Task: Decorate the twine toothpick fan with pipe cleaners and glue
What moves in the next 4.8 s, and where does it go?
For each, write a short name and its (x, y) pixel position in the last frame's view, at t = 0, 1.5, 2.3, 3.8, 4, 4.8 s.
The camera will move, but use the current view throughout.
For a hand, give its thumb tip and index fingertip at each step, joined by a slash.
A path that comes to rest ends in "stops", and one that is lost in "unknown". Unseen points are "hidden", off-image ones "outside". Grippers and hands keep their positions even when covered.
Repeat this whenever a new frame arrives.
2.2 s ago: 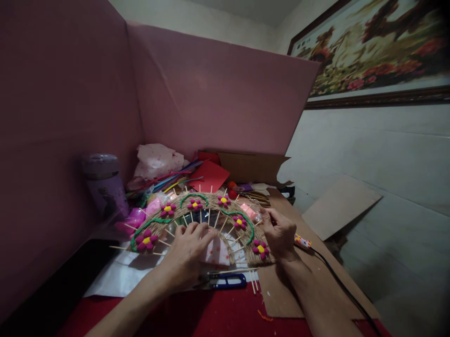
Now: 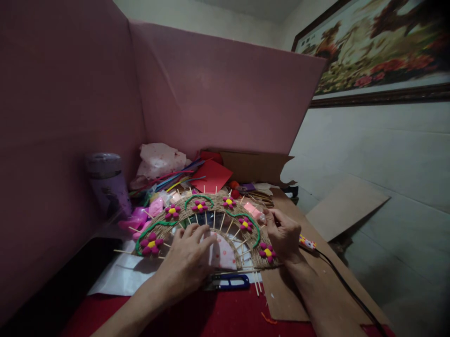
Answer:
left hand: (206, 260)/(217, 239) (204, 253)/(209, 242) (211, 259)/(218, 244) (185, 230)/(186, 236) (179, 220)/(181, 219) (188, 220)/(184, 220)
right hand: (265, 211)/(263, 217) (197, 215)/(195, 216) (185, 216)/(186, 215) (191, 213)/(190, 219) (190, 212)/(189, 216) (188, 214)/(188, 212)

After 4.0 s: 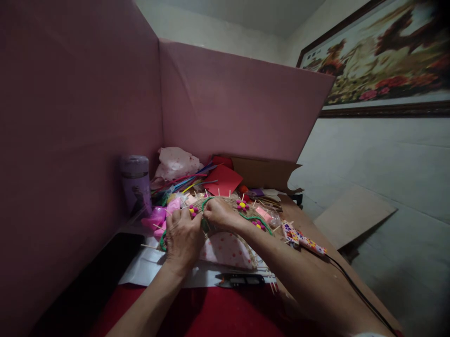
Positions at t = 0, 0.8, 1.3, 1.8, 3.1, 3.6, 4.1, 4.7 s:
left hand: (201, 219)/(201, 218) (207, 219)/(202, 219) (200, 219)/(201, 221) (203, 216)/(203, 218) (318, 320)/(313, 334) unknown
right hand: (209, 212)/(206, 216) (206, 213)/(205, 212) (212, 199)/(213, 198) (247, 192)/(248, 195) (285, 207)/(283, 212) stops

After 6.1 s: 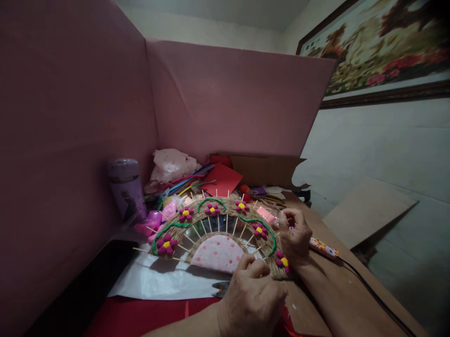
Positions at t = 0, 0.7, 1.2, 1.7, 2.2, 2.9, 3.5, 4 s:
left hand: (282, 293)/(286, 299) (276, 284)/(269, 290) (268, 274)/(267, 280) (268, 270)/(263, 274) (258, 258)/(261, 268) (251, 228)/(248, 242) (258, 242)/(251, 246) (255, 247)/(248, 253)
right hand: (281, 214)/(281, 216) (267, 264)/(262, 266) (269, 265)/(260, 264) (267, 267)/(258, 261) (268, 260)/(257, 257) (250, 233)/(251, 242) (257, 245)/(253, 245) (258, 249)/(251, 250)

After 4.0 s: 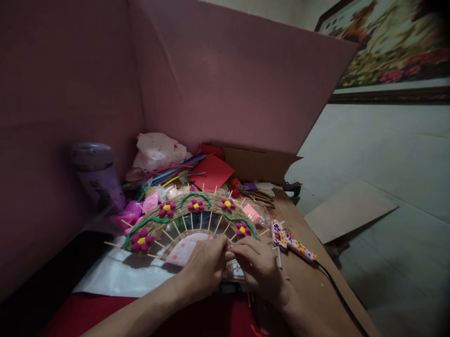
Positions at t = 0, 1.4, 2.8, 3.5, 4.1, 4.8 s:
left hand: (233, 252)/(225, 257) (236, 241)/(237, 244) (233, 241)/(239, 242) (231, 249)/(231, 258) (230, 242)/(231, 248) (206, 264)/(219, 242)
right hand: (236, 255)/(228, 255) (238, 236)/(233, 243) (239, 237)/(239, 248) (235, 251)/(233, 256) (248, 250)/(248, 255) (243, 257)/(242, 260)

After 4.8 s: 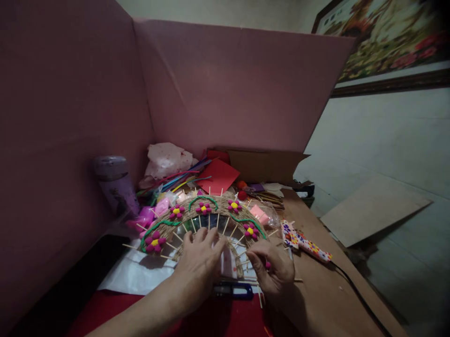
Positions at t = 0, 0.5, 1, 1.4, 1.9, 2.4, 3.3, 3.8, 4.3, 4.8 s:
yellow pipe cleaner: (180, 185) (180, 185) (180, 185) (180, 185) (180, 185) (187, 173) (201, 151) (259, 169) (249, 167) (258, 150)
left hand: (215, 264)/(227, 242) (215, 259)/(231, 239) (226, 256)/(231, 240) (239, 260)/(237, 260) (248, 234)/(244, 239) (192, 179)/(187, 175) (185, 160)/(186, 160) (237, 179)/(236, 179) (230, 169)/(232, 169) (239, 160)/(238, 161)
right hand: (250, 255)/(248, 258) (249, 255)/(247, 260) (255, 254)/(246, 251) (249, 257)/(254, 272) (254, 254)/(254, 265) (253, 251)/(248, 248) (248, 255)/(241, 253) (248, 252)/(241, 249) (248, 251)/(241, 250) (251, 246)/(245, 248)

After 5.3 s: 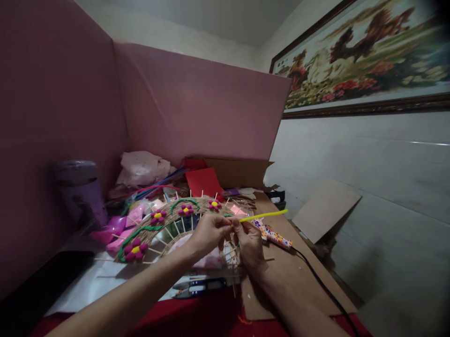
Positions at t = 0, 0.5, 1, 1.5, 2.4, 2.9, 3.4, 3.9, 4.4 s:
yellow pipe cleaner: (262, 215) (245, 219) (247, 241) (249, 234) (241, 224) (240, 230) (239, 231) (244, 229) (244, 230)
left hand: (236, 227)/(233, 235) (219, 243)/(218, 248) (213, 239)/(212, 245) (217, 238)/(218, 238) (213, 241)/(216, 243) (218, 236)/(217, 237) (219, 237)/(215, 238) stops
right hand: (233, 219)/(227, 221) (223, 229)/(223, 239) (216, 239)/(216, 243) (223, 235)/(225, 241) (220, 233)/(223, 242) (221, 232)/(222, 244) (222, 234)/(226, 243) (220, 234)/(223, 241) (221, 234)/(223, 240)

